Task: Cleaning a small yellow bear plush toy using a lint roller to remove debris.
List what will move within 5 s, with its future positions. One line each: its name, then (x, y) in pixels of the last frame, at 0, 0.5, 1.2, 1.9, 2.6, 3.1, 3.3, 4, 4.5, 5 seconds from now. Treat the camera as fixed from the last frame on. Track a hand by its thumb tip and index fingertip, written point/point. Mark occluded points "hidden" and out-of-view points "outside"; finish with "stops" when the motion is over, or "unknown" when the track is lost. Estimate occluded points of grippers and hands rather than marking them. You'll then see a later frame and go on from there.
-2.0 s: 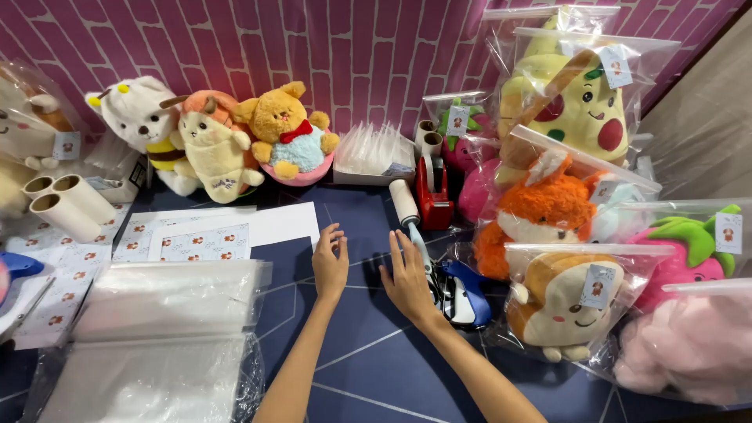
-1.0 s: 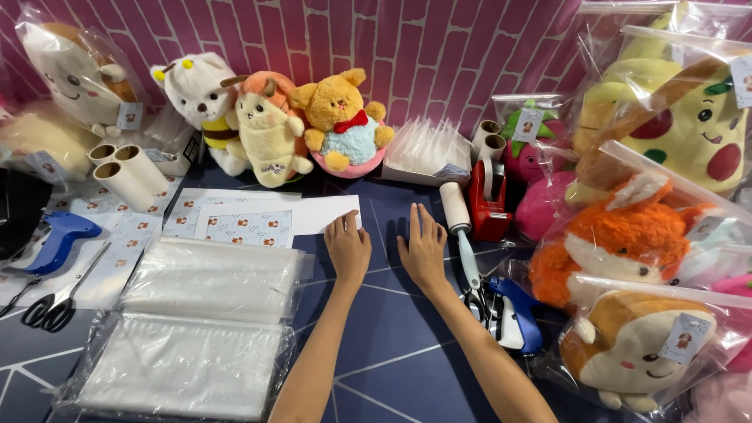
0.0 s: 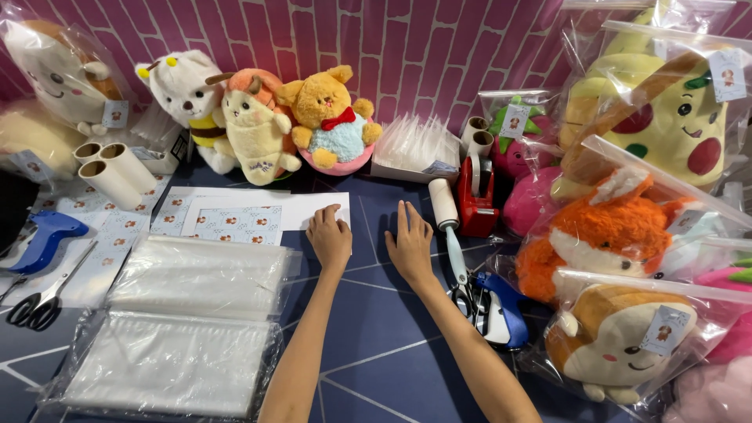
left hand: (338, 222)/(340, 210) (331, 206)/(333, 206) (317, 163)/(301, 151) (316, 162)/(307, 150) (319, 166)/(299, 153) (307, 161)/(297, 151) (303, 158)/(295, 149) (286, 162)/(295, 150) (273, 157)/(285, 144) (295, 159)/(295, 164)
right hand: (387, 233)/(400, 202) (383, 213)/(388, 205) (364, 177)/(375, 152) (358, 180)/(354, 163) (352, 180)/(362, 148) (363, 177)/(376, 151) (364, 178)/(376, 150) (347, 189)/(363, 153) (358, 182)/(377, 152) (360, 181)/(378, 152)

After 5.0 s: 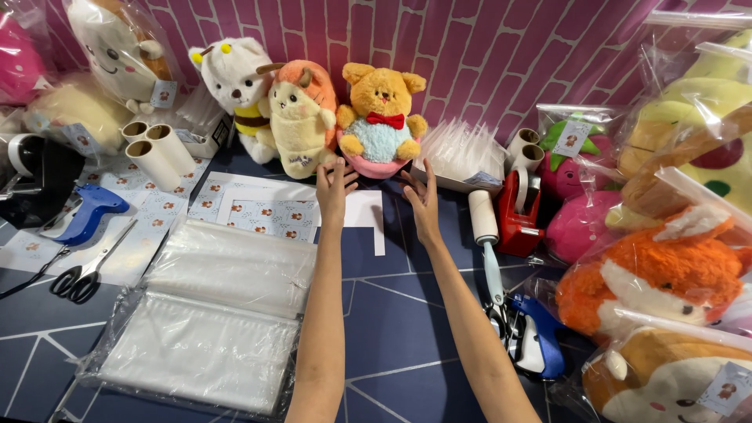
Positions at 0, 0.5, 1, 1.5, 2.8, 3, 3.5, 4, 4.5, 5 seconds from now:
yellow bear plush with red bow tie and pink base: (381, 121) (382, 121) (389, 133) (442, 200) (442, 216) (436, 214) (447, 223) (451, 222) stops
lint roller with light blue handle: (485, 240) (485, 240) (485, 240) hidden (495, 239) (516, 239) (454, 271) (452, 273) (456, 271) (465, 267)
left hand: (342, 156)/(339, 161) (377, 168)/(364, 153) (383, 171)/(380, 170) (411, 226)/(391, 202) (401, 243)/(386, 224) (396, 241)/(383, 222) (392, 240)/(384, 216) (396, 241)/(381, 216) (417, 248)/(398, 227) (415, 249)/(398, 225)
right hand: (405, 185)/(426, 157) (411, 185)/(429, 160) (442, 201)/(456, 183) (470, 220)/(461, 209) (488, 265)/(500, 261) (514, 275)/(516, 265) (469, 300)/(471, 280) (464, 303)/(467, 284) (468, 301)/(468, 283) (473, 296)/(477, 277)

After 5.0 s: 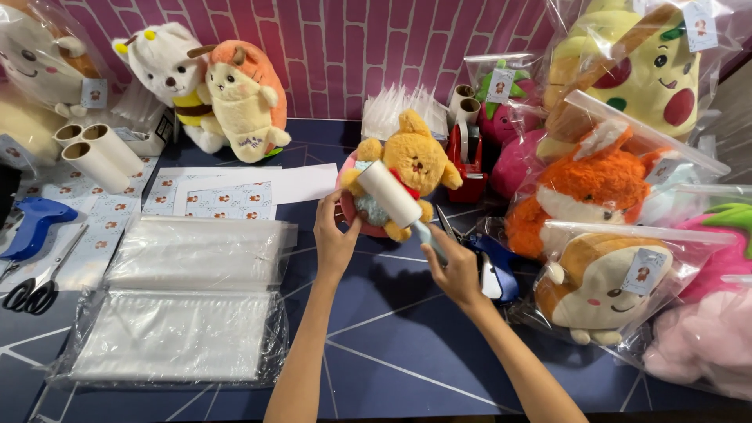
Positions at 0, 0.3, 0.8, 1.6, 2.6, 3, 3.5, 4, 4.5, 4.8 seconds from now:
lint roller with light blue handle: (412, 220) (445, 200) (444, 199) (398, 230) (408, 221) (408, 221) (457, 195) (437, 202) (426, 209) (439, 200)
left hand: (363, 209)/(343, 190) (363, 211)/(345, 191) (363, 210)/(344, 190) (358, 208)/(338, 186) (377, 214)/(344, 185) (379, 217)/(346, 190) (373, 216)/(353, 189) (378, 217)/(351, 190) (376, 213)/(347, 187) (367, 208)/(338, 184)
right hand: (421, 243)/(423, 226) (450, 225)/(453, 208) (448, 226)/(452, 211) (411, 254)/(410, 237) (419, 243)/(418, 228) (418, 246)/(417, 231) (461, 225)/(463, 210) (441, 233)/(443, 217) (431, 236)/(434, 222) (447, 228)/(449, 215)

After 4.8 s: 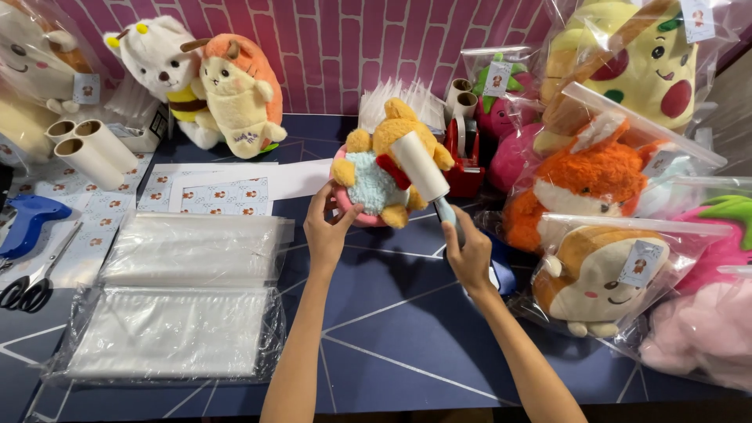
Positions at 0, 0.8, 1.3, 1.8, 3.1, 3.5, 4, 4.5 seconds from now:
yellow bear plush with red bow tie and pink base: (389, 167) (378, 163) (383, 159) (381, 159) (381, 159) (376, 159) (372, 159) (378, 162)
lint roller with light blue handle: (436, 195) (392, 220) (404, 214) (390, 225) (422, 204) (445, 191) stops
left hand: (363, 203)/(334, 179) (342, 200)/(324, 183) (369, 208)/(346, 190) (359, 212)/(336, 183) (365, 207)/(345, 185) (358, 205)/(338, 184) (358, 206)/(337, 185) (363, 210)/(344, 189)
right hand: (444, 223)/(446, 209) (403, 243)/(402, 230) (412, 240)/(413, 225) (402, 246)/(401, 229) (426, 230)/(429, 214) (447, 220)/(450, 205) (444, 219)/(449, 205) (440, 221)/(445, 206)

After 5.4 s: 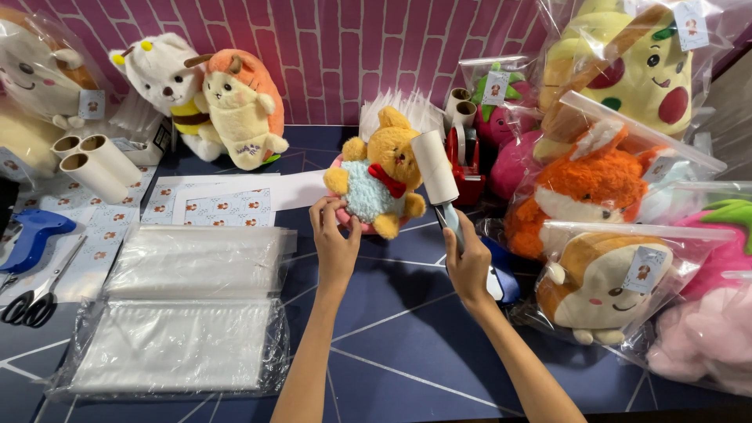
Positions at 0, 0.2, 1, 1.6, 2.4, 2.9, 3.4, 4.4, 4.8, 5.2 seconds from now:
yellow bear plush with red bow tie and pink base: (380, 176) (384, 174) (399, 182) (396, 186) (391, 187) (399, 182) (394, 176) (377, 168) stops
lint roller with light blue handle: (445, 201) (423, 210) (416, 215) (444, 184) (441, 159) (400, 209) (415, 213) (408, 225) stops
left hand: (354, 217)/(344, 206) (356, 220)/(347, 209) (373, 227)/(364, 215) (372, 227)/(365, 215) (367, 226)/(360, 214) (368, 223)/(359, 216) (362, 221)/(354, 210) (366, 217)/(339, 193) (367, 218)/(342, 195) (361, 215)/(337, 197)
right hand: (445, 230)/(450, 215) (428, 238)/(432, 219) (423, 241)/(427, 224) (449, 214)/(453, 196) (447, 186)/(452, 173) (416, 238)/(418, 220) (426, 240)/(428, 222) (421, 249)/(418, 233) (426, 245)/(424, 228) (422, 249)/(420, 232)

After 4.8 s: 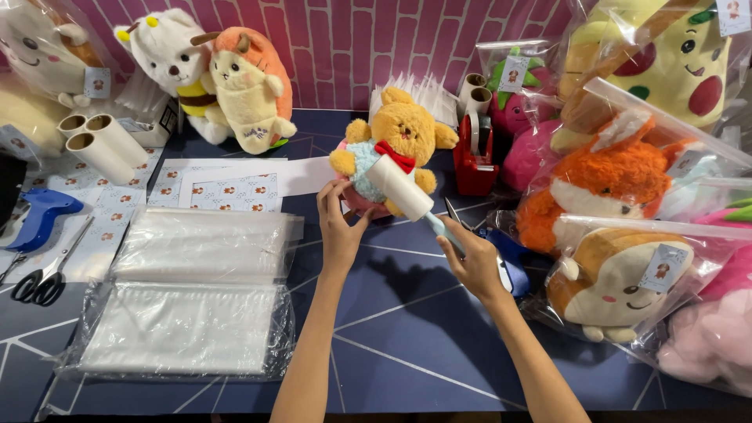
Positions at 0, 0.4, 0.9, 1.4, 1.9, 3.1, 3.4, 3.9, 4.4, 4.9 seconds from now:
yellow bear plush with red bow tie and pink base: (389, 154) (384, 152) (376, 150) stops
lint roller with light blue handle: (425, 213) (420, 216) (425, 210) (429, 206) (420, 216) (426, 212) (435, 204) (433, 209) (443, 202) (427, 216)
left hand: (375, 207)/(350, 183) (370, 204)/(345, 185) (365, 203)/(343, 187) (369, 203)/(343, 191) (370, 203)/(344, 192) (372, 211)/(358, 197) (374, 210)/(358, 197) (371, 205)/(356, 201) stops
right hand: (436, 237)/(434, 219) (431, 241)/(430, 223) (433, 234)/(435, 216) (436, 231)/(437, 215) (428, 238)/(426, 221) (433, 235)/(433, 217) (442, 230)/(443, 214) (446, 234)/(446, 218) (455, 230)/(458, 215) (439, 237)/(440, 222)

